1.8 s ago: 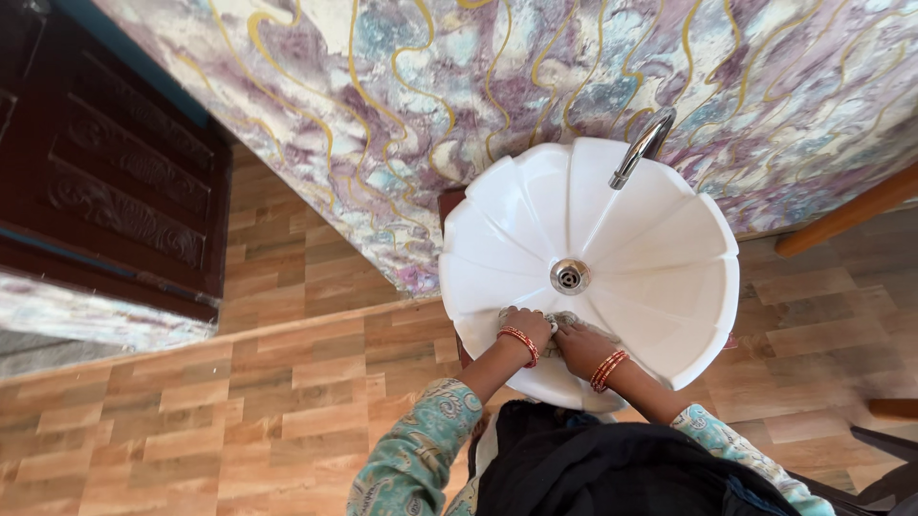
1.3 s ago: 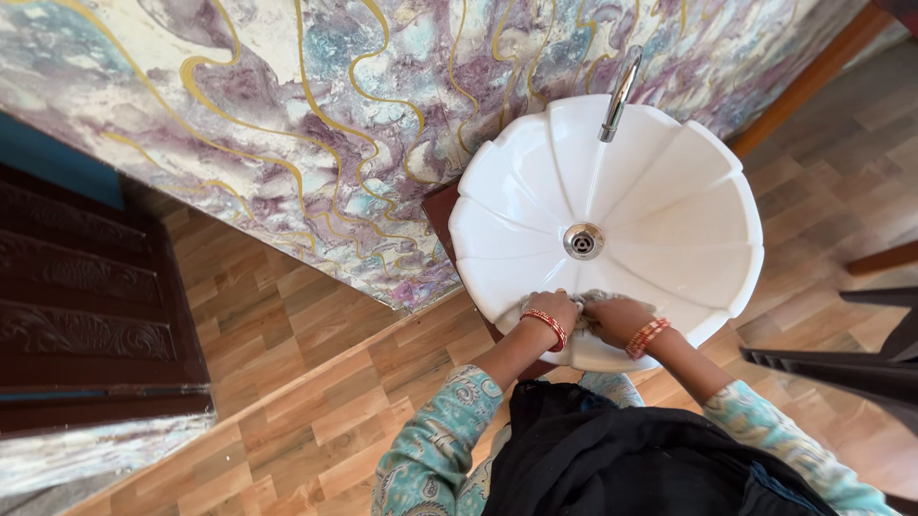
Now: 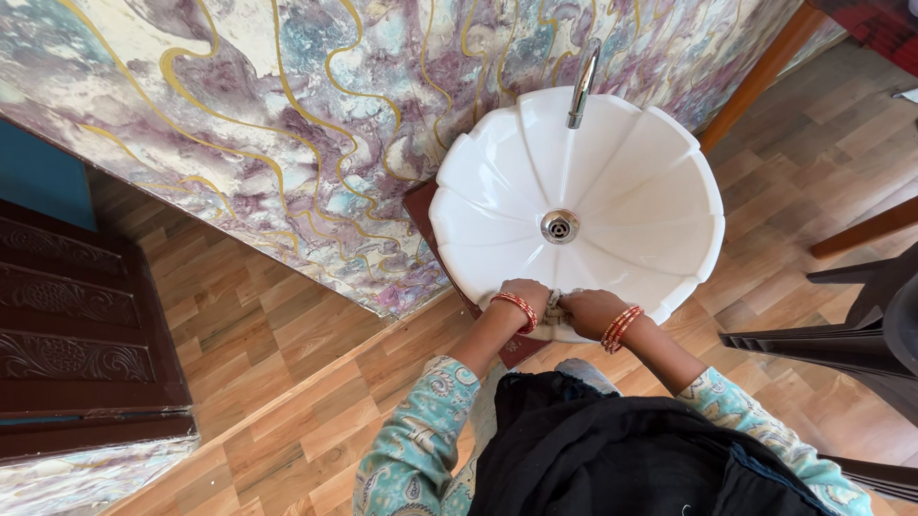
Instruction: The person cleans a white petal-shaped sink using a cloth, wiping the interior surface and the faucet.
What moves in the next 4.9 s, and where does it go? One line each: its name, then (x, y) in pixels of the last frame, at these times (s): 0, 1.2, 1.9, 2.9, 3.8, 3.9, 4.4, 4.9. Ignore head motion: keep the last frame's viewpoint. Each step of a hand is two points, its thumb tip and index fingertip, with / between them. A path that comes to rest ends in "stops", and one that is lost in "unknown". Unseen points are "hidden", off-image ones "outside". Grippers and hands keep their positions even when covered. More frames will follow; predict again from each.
grey checked cloth: (555, 308) (517, 300) (540, 292) (549, 242) (534, 198) (533, 191) (539, 111) (573, 192)
left hand: (530, 312)/(530, 310) (494, 293)/(499, 291) (517, 289)/(520, 285) (524, 245)/(526, 237) (517, 212)/(517, 198) (525, 196)/(524, 186) (521, 146)/(527, 117) (543, 225)/(557, 203)
right hand: (570, 316)/(571, 315) (516, 319)/(525, 315) (542, 309)/(543, 291) (540, 260)/(544, 245) (526, 215)/(529, 202) (533, 202)/(536, 186) (534, 149)/(539, 116) (569, 222)/(567, 199)

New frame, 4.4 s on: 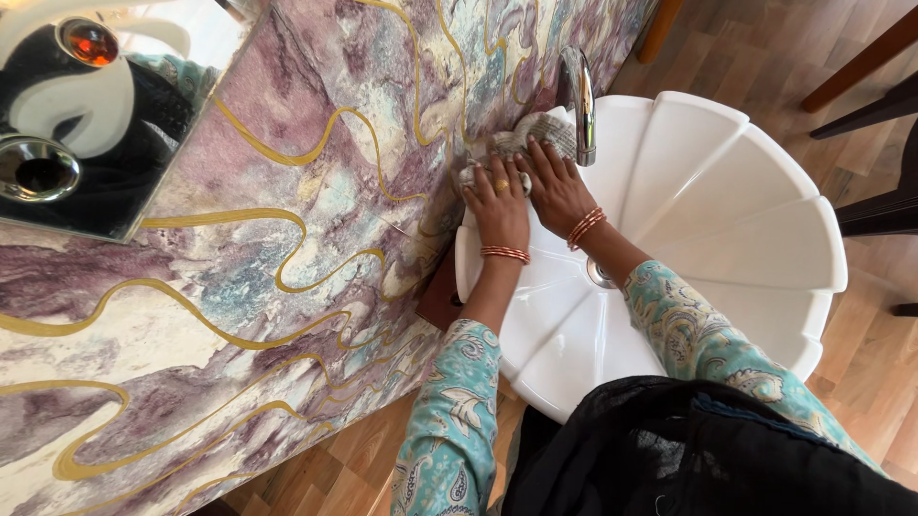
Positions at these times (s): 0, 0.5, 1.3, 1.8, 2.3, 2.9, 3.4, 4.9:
grey checked cloth: (518, 151) (594, 207) (625, 121) (739, 176) (723, 154) (750, 193) (749, 298) (698, 335)
left hand: (518, 196)/(508, 163) (580, 256)/(581, 225) (644, 168)/(619, 133) (730, 214)/(738, 170) (727, 170)/(732, 144) (787, 212)/(768, 200) (796, 365)/(787, 340) (741, 378)/(727, 357)
right hand: (535, 193)/(522, 156) (608, 241)/(593, 219) (636, 124)/(619, 105) (772, 177)/(746, 152) (728, 171)/(706, 155) (730, 223)/(711, 218) (710, 336)/(698, 321) (684, 348)/(684, 338)

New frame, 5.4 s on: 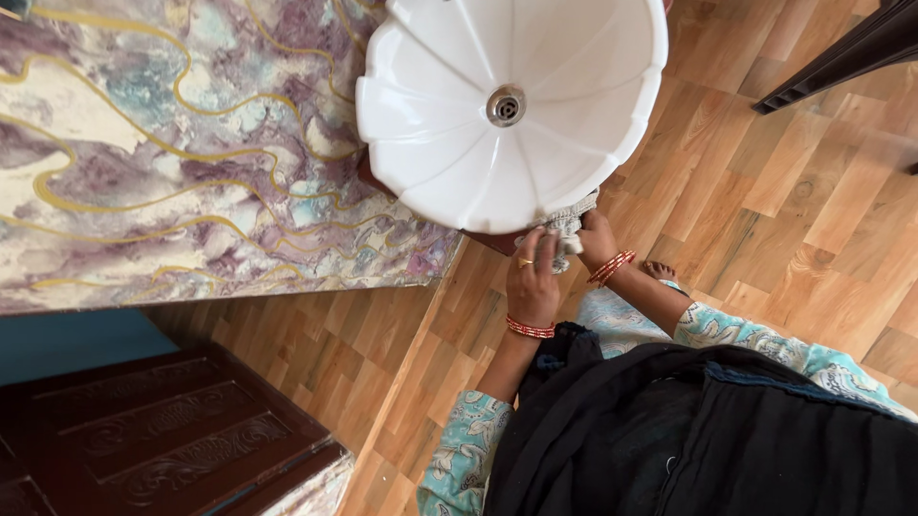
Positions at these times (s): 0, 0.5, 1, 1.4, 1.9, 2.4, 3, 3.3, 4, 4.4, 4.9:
grey checked cloth: (565, 229) (536, 240) (513, 230) (539, 230) (505, 217) (518, 224) (497, 203) (496, 210) (438, 214) (420, 176) (415, 182)
left hand: (553, 263)/(552, 231) (527, 233)/(522, 234) (486, 248)/(495, 234) (512, 218)/(523, 213) (487, 211)/(485, 204) (480, 224)/(493, 211) (477, 194)/(476, 188) (477, 210)/(480, 202) (421, 200)/(436, 191) (414, 164)/(422, 153) (396, 183)/(409, 171)
right hand: (574, 231)/(574, 228) (540, 218)/(543, 219) (606, 135)/(577, 159) (559, 167)/(543, 187) (542, 180)/(527, 195) (555, 211)/(538, 213) (521, 175)/(499, 190) (514, 204)/(500, 202) (468, 213)/(460, 207) (443, 182)/(438, 176) (431, 207)/(431, 198)

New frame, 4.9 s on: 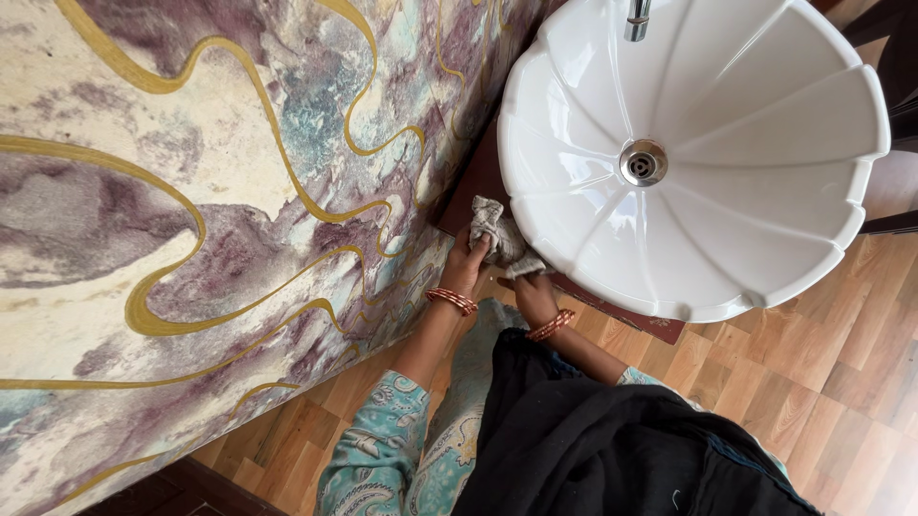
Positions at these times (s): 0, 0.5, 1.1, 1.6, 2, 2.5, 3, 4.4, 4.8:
grey checked cloth: (501, 236) (493, 203) (478, 156) (476, 193) (471, 118) (543, 148) (571, 176) (606, 210) (617, 244)
left hand: (492, 237)/(491, 223) (491, 198)/(488, 202) (481, 167)/(489, 161) (480, 197)/(495, 190) (476, 124)/(495, 133) (571, 229)/(586, 177) (565, 204)/(568, 174) (618, 252)/(598, 231) (639, 283)/(616, 260)
right hand: (516, 268)/(509, 256) (525, 243)/(506, 245) (513, 266)/(522, 214) (508, 252)/(512, 201) (505, 249)/(509, 199) (587, 218)/(632, 166) (604, 233)/(605, 223) (641, 245)/(619, 224) (658, 282)/(631, 264)

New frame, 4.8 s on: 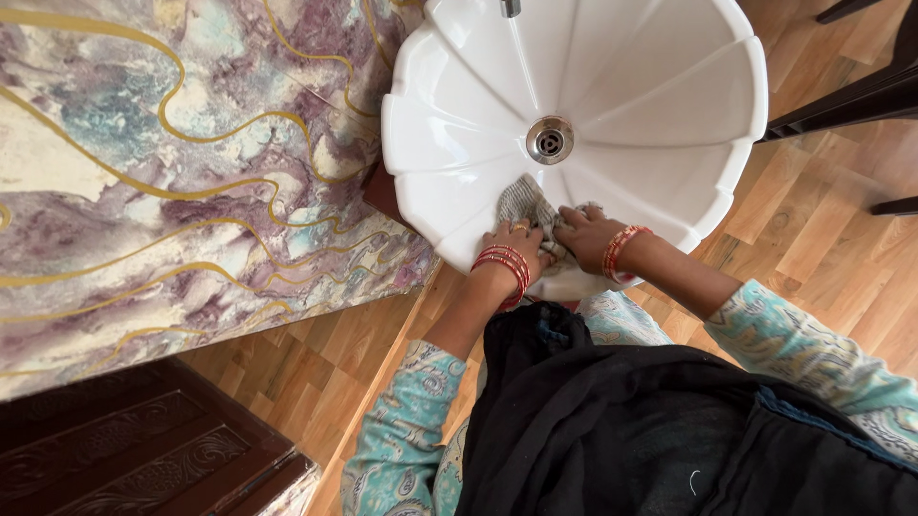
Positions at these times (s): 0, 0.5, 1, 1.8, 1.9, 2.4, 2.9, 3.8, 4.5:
grey checked cloth: (536, 215) (537, 208) (539, 211) (543, 201) (541, 195) (572, 194) (566, 197) (622, 187) (595, 172)
left hand: (551, 256)/(537, 231) (548, 241)/(544, 222) (554, 241)/(544, 204) (561, 225)/(540, 201) (562, 221)/(540, 195) (609, 219)/(574, 199) (603, 218)/(569, 193) (648, 199)/(619, 194) (636, 180)/(593, 179)
right hand: (577, 253)/(556, 235) (577, 235)/(561, 217) (570, 239)/(561, 215) (581, 221)/(564, 204) (584, 214)/(562, 197) (626, 200)/(601, 194) (609, 197)/(580, 183) (664, 173)/(633, 171) (638, 157)/(607, 156)

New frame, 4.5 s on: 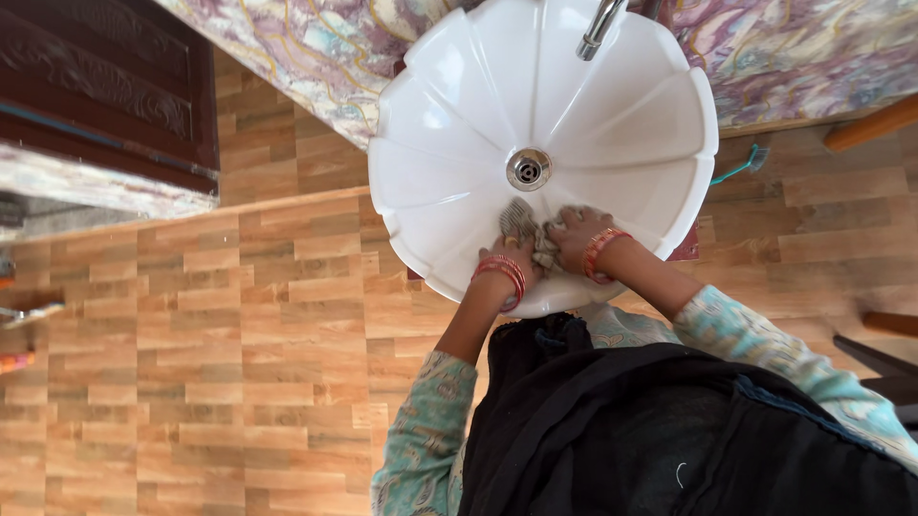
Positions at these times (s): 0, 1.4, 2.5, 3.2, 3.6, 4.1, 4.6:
grey checked cloth: (532, 232) (537, 212) (563, 258) (582, 251) (556, 216) (588, 224) (564, 230)
left hand: (543, 269)/(531, 234) (558, 240)/(535, 213) (575, 276)/(556, 265) (588, 268)/(576, 267) (580, 232)/(552, 219) (606, 243)/(583, 234) (586, 243)/(555, 231)
right hand: (559, 258)/(552, 234) (567, 230)/(556, 203) (593, 261)/(591, 246) (616, 250)/(612, 244) (586, 224)/(563, 203) (627, 228)/(610, 215) (609, 225)/(577, 210)

